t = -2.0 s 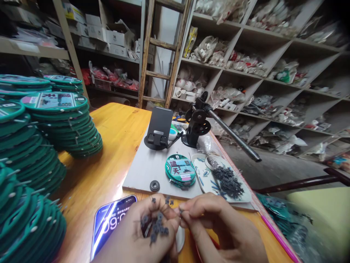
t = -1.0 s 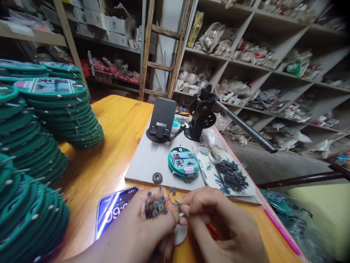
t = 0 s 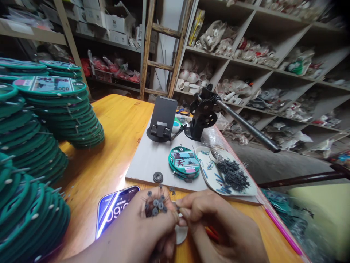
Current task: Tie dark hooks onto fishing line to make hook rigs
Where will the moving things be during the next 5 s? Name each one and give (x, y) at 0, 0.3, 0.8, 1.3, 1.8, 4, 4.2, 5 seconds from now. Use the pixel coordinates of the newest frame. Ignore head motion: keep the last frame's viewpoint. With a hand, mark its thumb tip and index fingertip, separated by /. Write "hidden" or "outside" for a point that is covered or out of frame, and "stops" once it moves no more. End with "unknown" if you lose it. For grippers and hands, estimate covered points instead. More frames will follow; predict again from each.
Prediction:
bunch of dark hooks and gray fittings on line: (156, 205) (156, 205) (157, 207) (157, 208) (156, 208) hidden (158, 217) (159, 209)
left hand: (185, 214)/(178, 219) (188, 216)/(176, 225) (198, 201)/(180, 226) (196, 200)/(178, 220) (197, 200)/(178, 220) unknown
right hand: (194, 212)/(193, 231) (194, 212)/(191, 233) (187, 203)/(192, 206) (188, 201)/(194, 201) (184, 205)/(192, 205) (180, 214)/(190, 205) (182, 213)/(192, 200) (184, 201)/(197, 197)

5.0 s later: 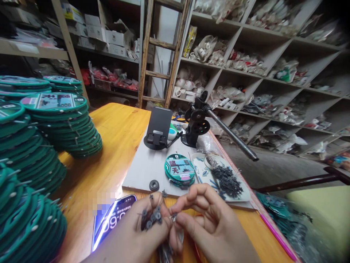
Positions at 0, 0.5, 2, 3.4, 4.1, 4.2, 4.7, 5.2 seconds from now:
bunch of dark hooks and gray fittings on line: (153, 217) (153, 218) (141, 193) (157, 225) (146, 211) stops
left hand: (186, 205)/(173, 228) (187, 206)/(173, 228) (160, 191)/(158, 189) (190, 223)/(178, 220) (179, 204)/(173, 226) (181, 204)/(175, 224) (179, 203)/(172, 224) (175, 206)/(170, 225)
right hand: (177, 208)/(190, 204) (172, 210)/(190, 205) (186, 209)/(180, 213) (186, 213)/(181, 222) (181, 207)/(180, 206) (180, 209)/(179, 207) (178, 212)/(178, 216) (174, 209)/(173, 215)

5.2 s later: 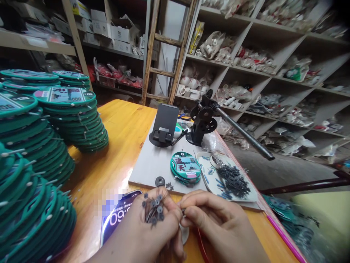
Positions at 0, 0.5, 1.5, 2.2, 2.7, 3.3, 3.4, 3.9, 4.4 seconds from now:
bunch of dark hooks and gray fittings on line: (155, 209) (156, 212) (161, 213) (162, 211) (162, 216) (162, 213) (162, 212) (161, 216) (162, 217)
left hand: (184, 203)/(178, 222) (187, 205)/(176, 219) (187, 207)/(174, 215) (188, 206)/(177, 215) (188, 211)/(177, 216) (189, 208)/(181, 219) (189, 207)/(181, 221) (187, 210)/(180, 221) (187, 211)/(180, 219)
right hand: (183, 206)/(182, 211) (179, 208)/(180, 218) (179, 207)/(179, 216) (180, 206)/(180, 212) (179, 208)/(176, 217) (185, 201)/(183, 207) (185, 201)/(183, 208) (183, 210)/(181, 219) (182, 211)/(181, 223)

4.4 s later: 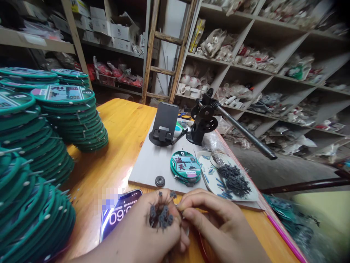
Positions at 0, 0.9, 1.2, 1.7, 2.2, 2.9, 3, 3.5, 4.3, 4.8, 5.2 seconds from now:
bunch of dark hooks and gray fittings on line: (161, 217) (161, 213) (162, 214) (161, 215) (139, 182) (144, 187) (144, 187) (147, 193) (160, 214) (156, 205) (155, 205)
left hand: (187, 211)/(180, 219) (190, 207)/(178, 214) (192, 211)/(181, 216) (190, 215)/(178, 219) (162, 169)/(161, 177) (166, 174)/(164, 180) (166, 176)/(165, 180) (172, 181)/(172, 189) (189, 207)/(180, 216) (189, 196)/(181, 213) (188, 197)/(182, 215)
right hand: (182, 211)/(181, 223) (179, 211)/(177, 206) (182, 207)/(180, 210) (180, 210)/(178, 215) (187, 211)/(178, 217) (180, 215)/(172, 221) (182, 211)/(174, 219) (190, 221)/(175, 213) (191, 207)/(185, 214) (192, 202)/(193, 203) (186, 205)/(188, 197)

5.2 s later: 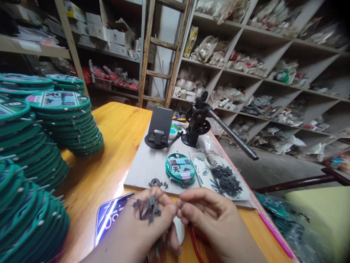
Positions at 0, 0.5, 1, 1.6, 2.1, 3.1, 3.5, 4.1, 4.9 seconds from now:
left hand: (181, 198)/(176, 216) (181, 198)/(174, 217) (182, 199)/(172, 217) (181, 201)/(171, 218) (176, 198)/(169, 220) (181, 206)/(171, 220) (183, 208)/(171, 218) (183, 209)/(172, 223) (179, 206)/(171, 220)
right hand: (179, 205)/(181, 198) (179, 202)/(185, 194) (177, 201)/(184, 193) (181, 198)/(187, 196) (181, 195)/(190, 193) (179, 203)/(191, 206) (178, 202)/(189, 205) (176, 201)/(190, 205) (178, 208)/(188, 209)

